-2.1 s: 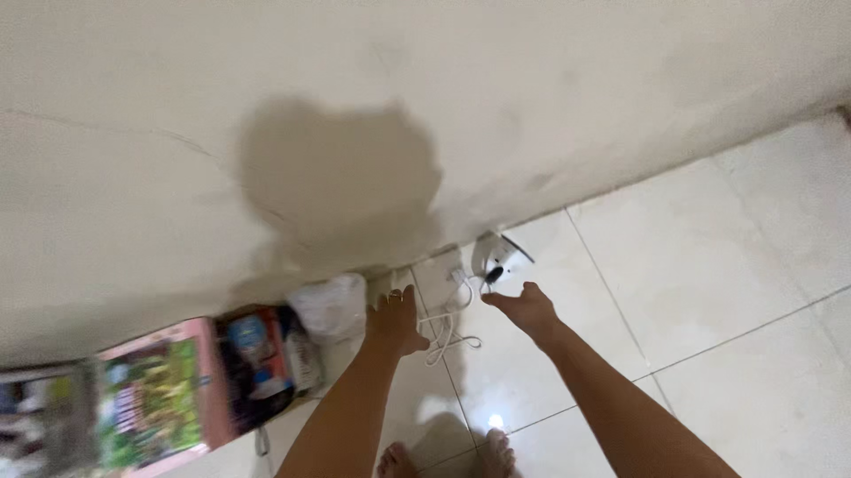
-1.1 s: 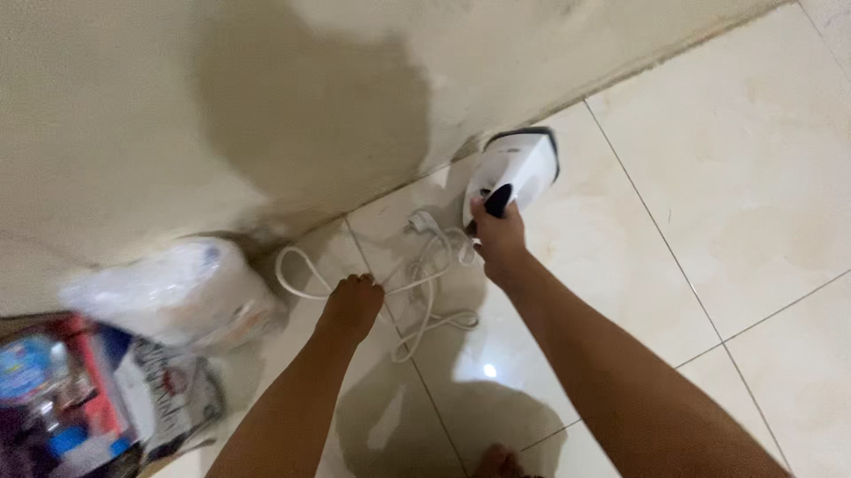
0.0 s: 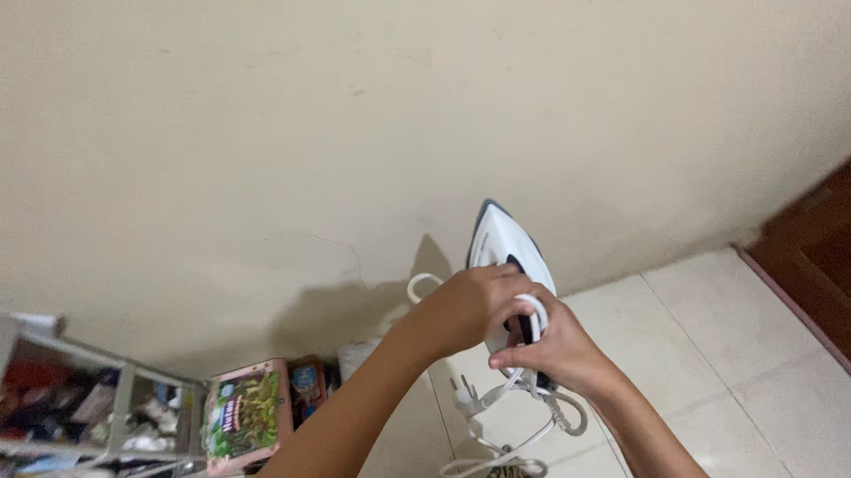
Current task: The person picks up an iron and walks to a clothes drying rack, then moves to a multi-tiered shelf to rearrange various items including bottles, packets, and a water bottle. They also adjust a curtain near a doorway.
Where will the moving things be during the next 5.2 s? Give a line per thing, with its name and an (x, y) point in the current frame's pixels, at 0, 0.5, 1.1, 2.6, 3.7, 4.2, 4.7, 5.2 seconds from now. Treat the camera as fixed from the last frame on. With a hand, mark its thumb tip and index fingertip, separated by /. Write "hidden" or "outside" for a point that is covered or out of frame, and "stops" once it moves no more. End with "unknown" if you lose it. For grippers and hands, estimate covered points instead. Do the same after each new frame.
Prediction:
white clothes iron with cord: (512, 272) (415, 315) outside hidden hidden hidden hidden hidden
left hand: (521, 311)/(532, 296) (428, 316)/(376, 271) unknown
right hand: (490, 362)/(509, 302) (415, 343)/(413, 331) unknown

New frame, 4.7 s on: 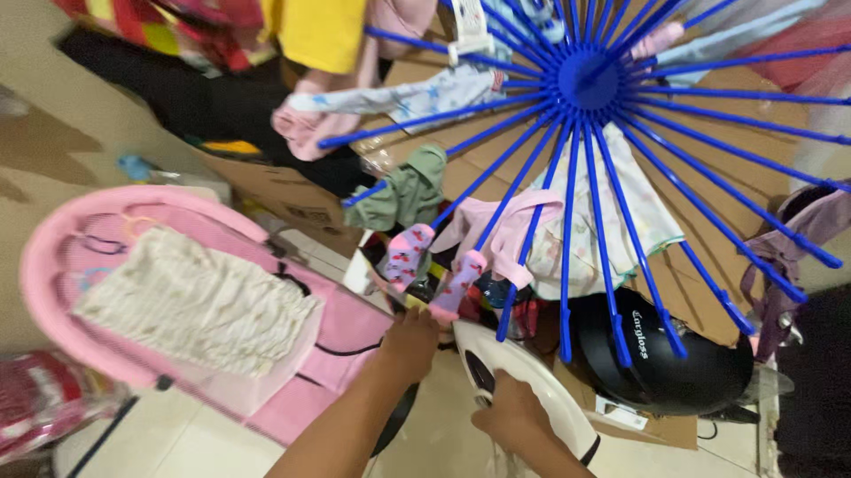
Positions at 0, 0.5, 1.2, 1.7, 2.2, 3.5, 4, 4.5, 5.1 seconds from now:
white clothes iron with cord: (521, 392) (502, 298) hidden hidden hidden hidden hidden hidden hidden
left hand: (425, 343)/(430, 322) (446, 304)/(453, 289) (447, 314)/(461, 298) (491, 324)/(500, 299) (482, 316)/(489, 287) (455, 348)/(443, 314) (438, 444)/(434, 407) (657, 443)/(642, 294) unknown
right hand: (481, 418)/(496, 387) (461, 314)/(466, 294) (472, 300)/(478, 286) (487, 281)/(495, 269) (505, 293)/(515, 287) (487, 318)/(498, 318) (485, 400)/(492, 401) outside/(844, 435) unknown

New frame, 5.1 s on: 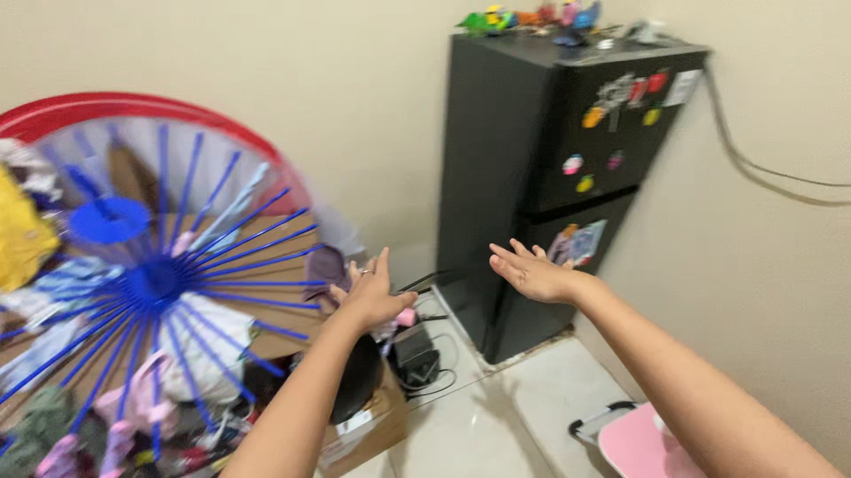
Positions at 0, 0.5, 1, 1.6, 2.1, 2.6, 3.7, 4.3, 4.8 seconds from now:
left hand: (416, 301)/(382, 247) (526, 239)/(519, 237) (644, 231)/(650, 236) (758, 300)/(774, 289) outside outside outside outside outside
right hand: (492, 266)/(495, 246) (652, 248)/(650, 255) (759, 273)/(748, 285) outside outside outside unknown

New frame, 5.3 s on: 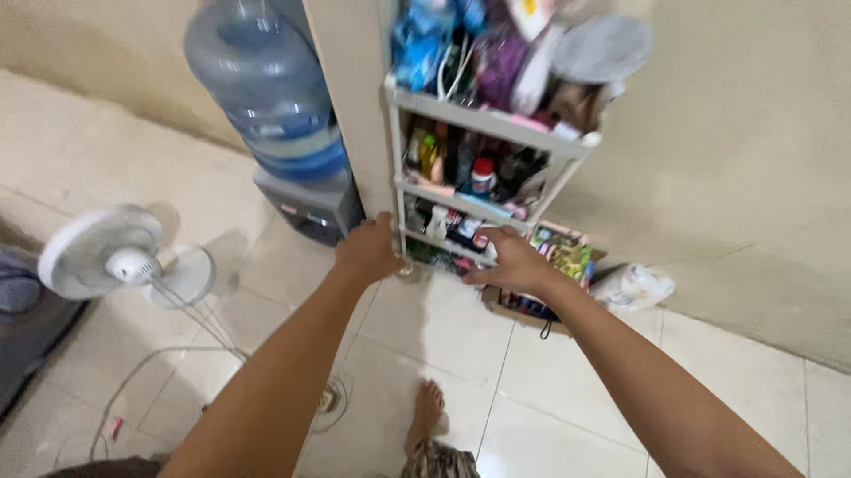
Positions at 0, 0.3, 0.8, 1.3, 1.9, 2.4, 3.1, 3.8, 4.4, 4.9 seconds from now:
clear drinking glass: (407, 271) (407, 271) (407, 271) (413, 282) (344, 264) (339, 229) (339, 237) hidden hidden hidden
left hand: (404, 266)/(387, 215) (380, 275)/(376, 248) (394, 272)/(396, 259) (398, 291)/(399, 282) (330, 265)/(326, 260) (325, 236)/(340, 235) (321, 239)/(338, 235) (416, 218)/(415, 194) (484, 131)/(480, 83) (464, 128)/(463, 93)
right hand: (466, 283)/(481, 231) (419, 290)/(434, 248) (403, 281)/(417, 251) (403, 291)/(417, 268) (334, 275)/(346, 252) (330, 243)/(341, 235) (335, 258)/(345, 235) (431, 227)/(433, 215) (507, 139)/(547, 100) (515, 140)/(541, 95)

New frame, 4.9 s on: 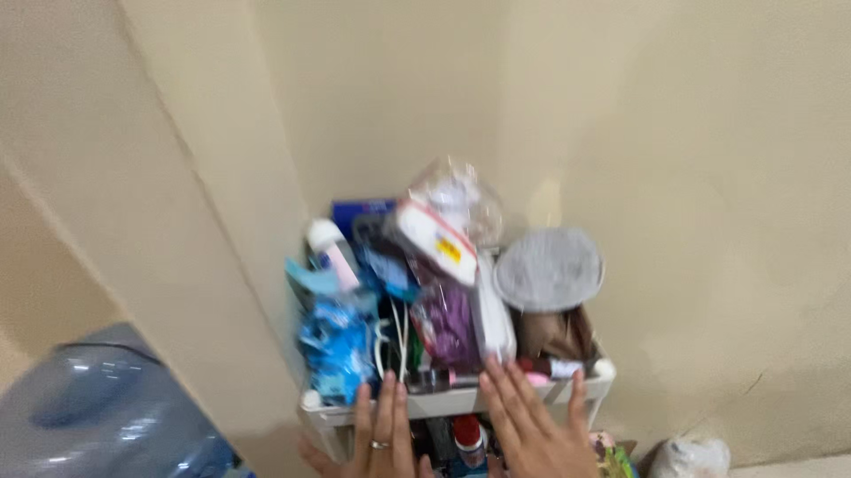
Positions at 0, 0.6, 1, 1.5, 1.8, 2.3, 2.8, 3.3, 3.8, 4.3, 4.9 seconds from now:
white plastic packet with red stripe and yellow label: (443, 226) (443, 226) (443, 226) (452, 244) (459, 236) (454, 235) (482, 214) (435, 238) (320, 403) outside (73, 400)
round gray-blue fabric pad: (548, 268) (548, 268) (548, 268) (548, 268) (548, 268) (548, 268) (548, 268) (560, 272) (454, 282) outside outside
left hand: (414, 441)/(394, 397) (400, 409)/(324, 283) (356, 166)/(299, 139) (412, 181)/(354, 157) (439, 176)/(381, 152) (437, 164)/(411, 132) (467, 163)/(448, 146) (394, 188)/(375, 183) (164, 380)/(199, 371) outside outside
right hand: (487, 438)/(491, 375) (603, 427)/(567, 240) (563, 118)/(551, 49) (521, 129)/(513, 103) (524, 167)/(521, 132) (512, 138)/(512, 130) (491, 69)/(494, 98) (588, 212)/(599, 207) (360, 145)/(392, 159) unknown

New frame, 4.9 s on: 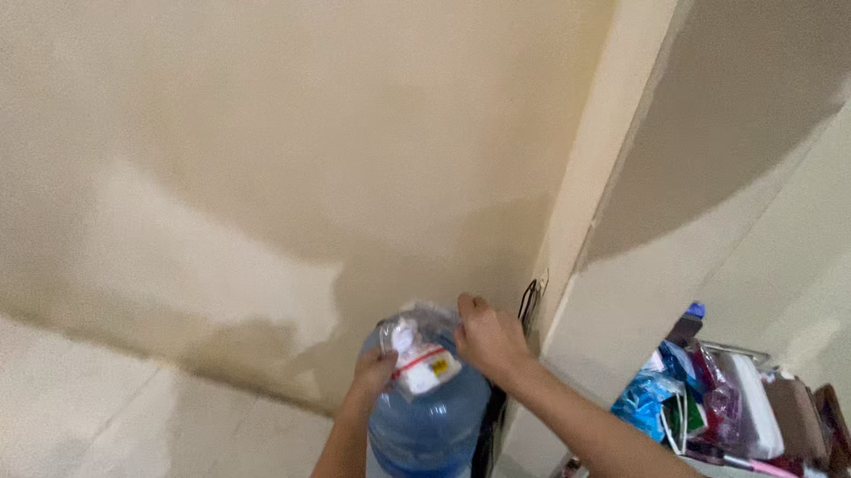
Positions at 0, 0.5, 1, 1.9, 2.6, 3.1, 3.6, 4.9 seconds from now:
white plastic packet with red stripe and yellow label: (418, 356) (404, 371) (392, 355) stops
round gray-blue fabric pad: (439, 325) (413, 333) (406, 325) stops
purple plastic packet: (718, 396) (718, 396) (718, 396) (718, 396) (718, 396) (718, 396) (718, 393) (734, 387)
left hand: (394, 349)/(395, 358) (377, 341)/(366, 329) (457, 328)/(456, 308) (791, 404)/(794, 359) (727, 401)/(719, 366) (773, 396)/(756, 365) (785, 401)/(761, 369) (839, 448)/(803, 406)
right hand: (462, 324)/(469, 310) (425, 387)/(429, 353) (462, 366)/(469, 360) outside outside outside (829, 425)/(799, 385) outside/(844, 395)

